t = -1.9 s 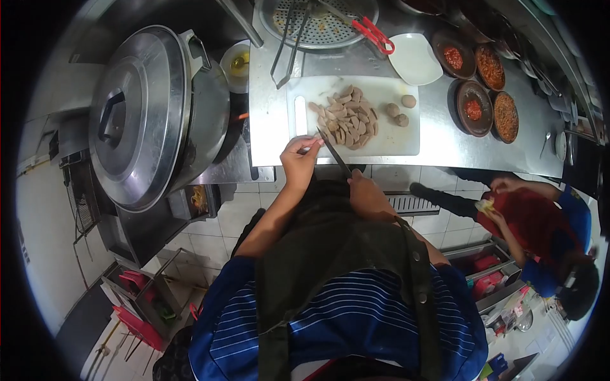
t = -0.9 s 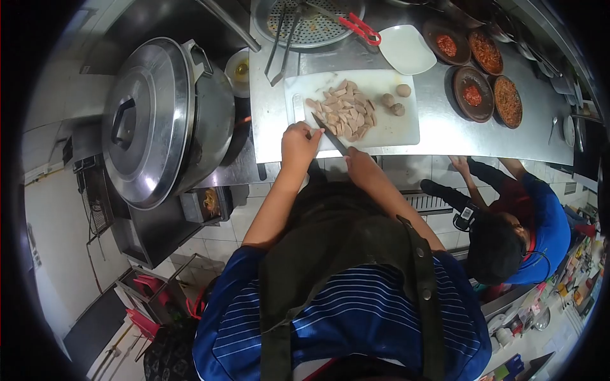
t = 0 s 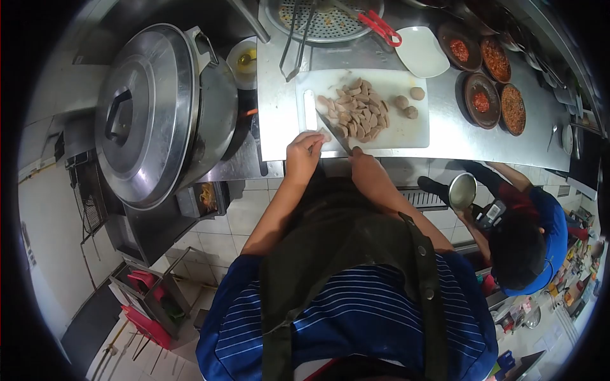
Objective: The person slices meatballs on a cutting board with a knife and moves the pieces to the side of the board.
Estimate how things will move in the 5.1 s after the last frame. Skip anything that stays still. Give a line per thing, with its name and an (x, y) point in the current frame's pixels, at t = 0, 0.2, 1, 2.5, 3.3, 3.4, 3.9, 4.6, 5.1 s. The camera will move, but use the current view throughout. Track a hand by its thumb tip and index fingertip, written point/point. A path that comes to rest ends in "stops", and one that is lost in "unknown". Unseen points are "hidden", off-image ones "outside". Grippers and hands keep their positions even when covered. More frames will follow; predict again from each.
kitchen knife with pink handle: (346, 146) (347, 159) (400, 174) (344, 143) (340, 147) (341, 146) (368, 170) (406, 168) (351, 143)
meatball: (324, 136) (321, 139) (342, 131) (327, 135) (324, 136) (326, 137) (327, 131) hidden hidden
meatball: (401, 102) (401, 102) (401, 102) (401, 102) (401, 102) (401, 102) (401, 102) (378, 90) (325, 138)
left hand: (321, 140)/(321, 135) (320, 139)/(321, 136) (345, 140)/(347, 126) (326, 135)/(325, 131) (323, 138)/(322, 135) (324, 138)/(322, 135) (323, 135)/(322, 129) (385, 103)/(380, 86) (330, 143)/(325, 130)
right hand: (356, 160)/(356, 159) (358, 172)/(360, 170) (403, 189)/(405, 189) (356, 157)/(356, 156) (353, 162)/(354, 159) (350, 159)/(351, 155) (373, 182)/(376, 184) (417, 188)/(418, 192) (357, 153)/(359, 155)

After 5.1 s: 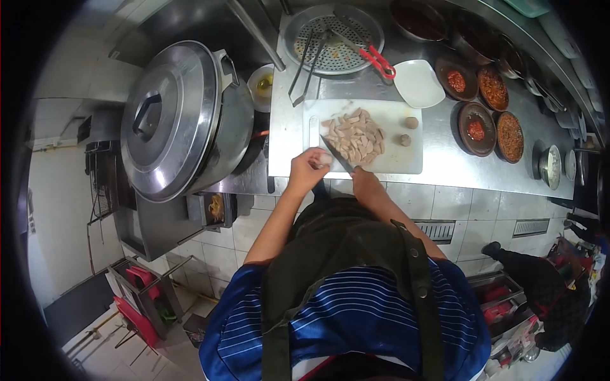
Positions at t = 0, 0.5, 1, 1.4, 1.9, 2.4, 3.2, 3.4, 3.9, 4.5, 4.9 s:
kitchen knife with pink handle: (347, 166) (347, 175) (336, 162) (355, 143) (353, 156) (347, 164) (368, 185) (406, 183) (443, 169) (384, 172) (357, 162)
pile of meatball slices: (356, 137) (356, 137) (356, 137) (366, 126) stops
meatball: (324, 159) (323, 156) (325, 158) (328, 153) (334, 155) (332, 155) (335, 146) hidden hidden hidden hidden
meatball: (411, 123) (411, 123) (411, 123) (411, 123) (411, 123) (411, 123) (411, 123) (411, 123) (413, 123) (320, 155) (325, 160)
left hand: (327, 164)/(324, 152) (325, 156)/(322, 152) (324, 156)/(321, 153) (329, 153)/(328, 149) (332, 154)/(331, 149) (331, 155)/(331, 152) (334, 155)/(334, 146) (357, 145)/(359, 130) (415, 128)/(415, 117) (324, 158)/(325, 145) (329, 164)/(326, 153)
right hand: (352, 175)/(355, 177) (356, 185)/(358, 185) (346, 177)/(348, 176) (359, 156)/(363, 157) (358, 167)/(362, 169) (358, 180)/(359, 178) (373, 194)/(374, 197) (406, 196)/(406, 200) (440, 177)/(439, 183) (390, 184)/(392, 186) (363, 173)/(367, 175)

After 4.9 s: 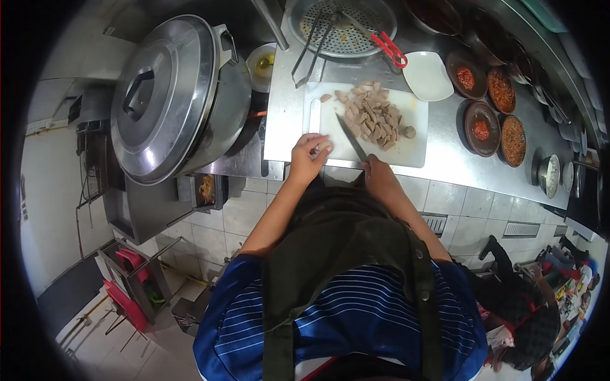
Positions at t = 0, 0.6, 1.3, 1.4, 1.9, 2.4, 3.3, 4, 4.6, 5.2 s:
kitchen knife with pink handle: (359, 150) (351, 161) (354, 158) (353, 158) (353, 148) (348, 155) (357, 165) (342, 154) (360, 156) (347, 153)
meatball: (325, 146) (331, 138) (334, 140) (334, 140) (333, 138) (332, 142) (354, 127) hidden hidden hidden
left hand: (330, 150)/(327, 139) (331, 144)/(329, 139) (334, 138)/(335, 133) (334, 138)/(335, 133) (332, 138)/(332, 135) (332, 142)/(331, 137) (353, 134)/(354, 124) (295, 132)/(291, 123) (333, 142)/(331, 134) (328, 137)/(328, 132)
right hand: (365, 163)/(368, 165) (361, 178)/(362, 175) (362, 172)/(364, 173) (361, 173)/(364, 176) (358, 161)/(360, 160) (353, 168)/(355, 164) (357, 176)/(358, 178) (345, 164)/(349, 167) (364, 168)/(368, 172) (357, 166)/(357, 166)

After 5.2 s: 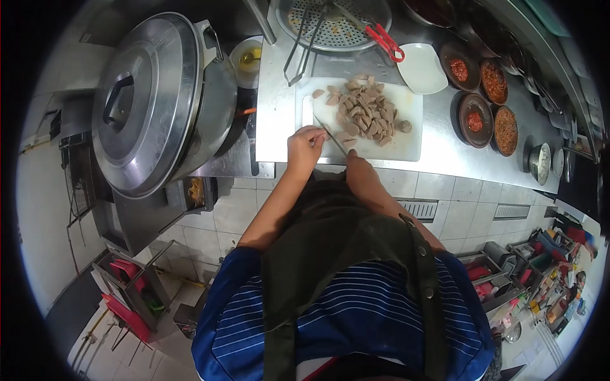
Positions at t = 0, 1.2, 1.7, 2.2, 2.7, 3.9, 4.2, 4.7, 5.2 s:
kitchen knife with pink handle: (343, 150) (372, 165) (357, 151) (339, 163) (348, 146) (345, 151) (343, 145) (344, 155) (338, 144)
meatball: (404, 127) (404, 127) (404, 127) (413, 127) (319, 94) (328, 138) (337, 141) (321, 135) (320, 135)
left hand: (323, 135)/(323, 130) (360, 117)/(365, 109) (361, 121)/(356, 110) (406, 135)/(411, 122) (329, 104)/(324, 86) (331, 134)/(328, 129) (340, 141)/(338, 134) (323, 135)/(319, 128) (321, 135)/(320, 131)
right hand: (354, 164)/(354, 163) (373, 178)/(375, 181) (366, 167)/(367, 163) (355, 178)/(355, 177) (351, 155)/(354, 159) (353, 163)/(353, 160) (348, 159)/(351, 161) (351, 168)/(354, 170) (341, 154)/(343, 154)

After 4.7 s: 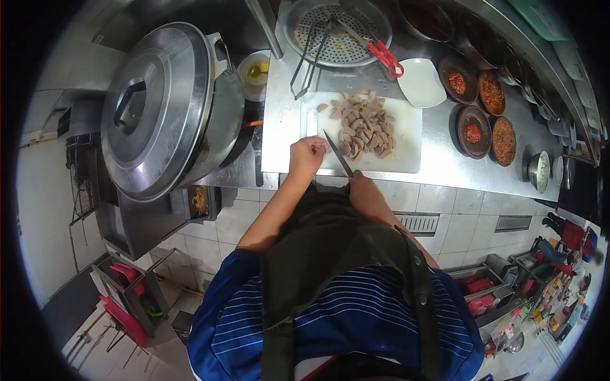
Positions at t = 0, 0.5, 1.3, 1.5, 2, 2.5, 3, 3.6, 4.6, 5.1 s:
kitchen knife with pink handle: (346, 167) (335, 153) (337, 164) (349, 167) (373, 156) (362, 169) (359, 175) (350, 177) (334, 175) (355, 169)
left hand: (326, 147)/(323, 140) (325, 148)/(324, 144) (323, 148)/(323, 144) (322, 149)/(323, 140) (343, 157)/(348, 149) (328, 161)/(324, 150) (328, 160)/(326, 153) (327, 158)/(329, 155) (327, 159)/(328, 158) (306, 156)/(310, 149)
right hand: (352, 179)/(355, 181) (343, 166)/(345, 166) (342, 177)/(348, 178) (352, 181)/(356, 188) (374, 161)/(376, 166) (369, 163)/(371, 171) (364, 183)/(369, 185) (359, 185)/(362, 185) (346, 174)/(350, 174) (360, 177)/(365, 176)

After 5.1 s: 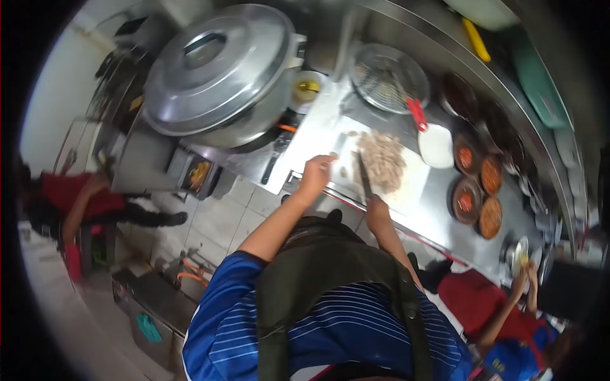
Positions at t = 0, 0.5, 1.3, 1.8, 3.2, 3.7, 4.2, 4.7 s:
kitchen knife with pink handle: (367, 185) (404, 191) (442, 173) stops
white cutting board: (376, 167) (376, 167) (370, 166) (367, 167) (361, 178) (368, 190) stops
pile of meatball slices: (381, 161) (379, 160) (380, 162) (371, 162) (363, 189) (370, 200) (368, 195) (368, 192)
left hand: (326, 164)/(332, 160) (333, 162)/(337, 158) (333, 164)/(331, 152) (331, 158)/(325, 150) (331, 192)/(331, 188) (331, 199)/(331, 195) (327, 203)/(334, 199) (324, 204)/(330, 201)
right hand: (364, 201)/(367, 202) (394, 203)/(397, 205) (415, 165)/(422, 152) (385, 139)/(390, 135) (355, 173)/(351, 166) (360, 179)/(357, 164) (369, 185)/(360, 171) (378, 172)/(374, 164)

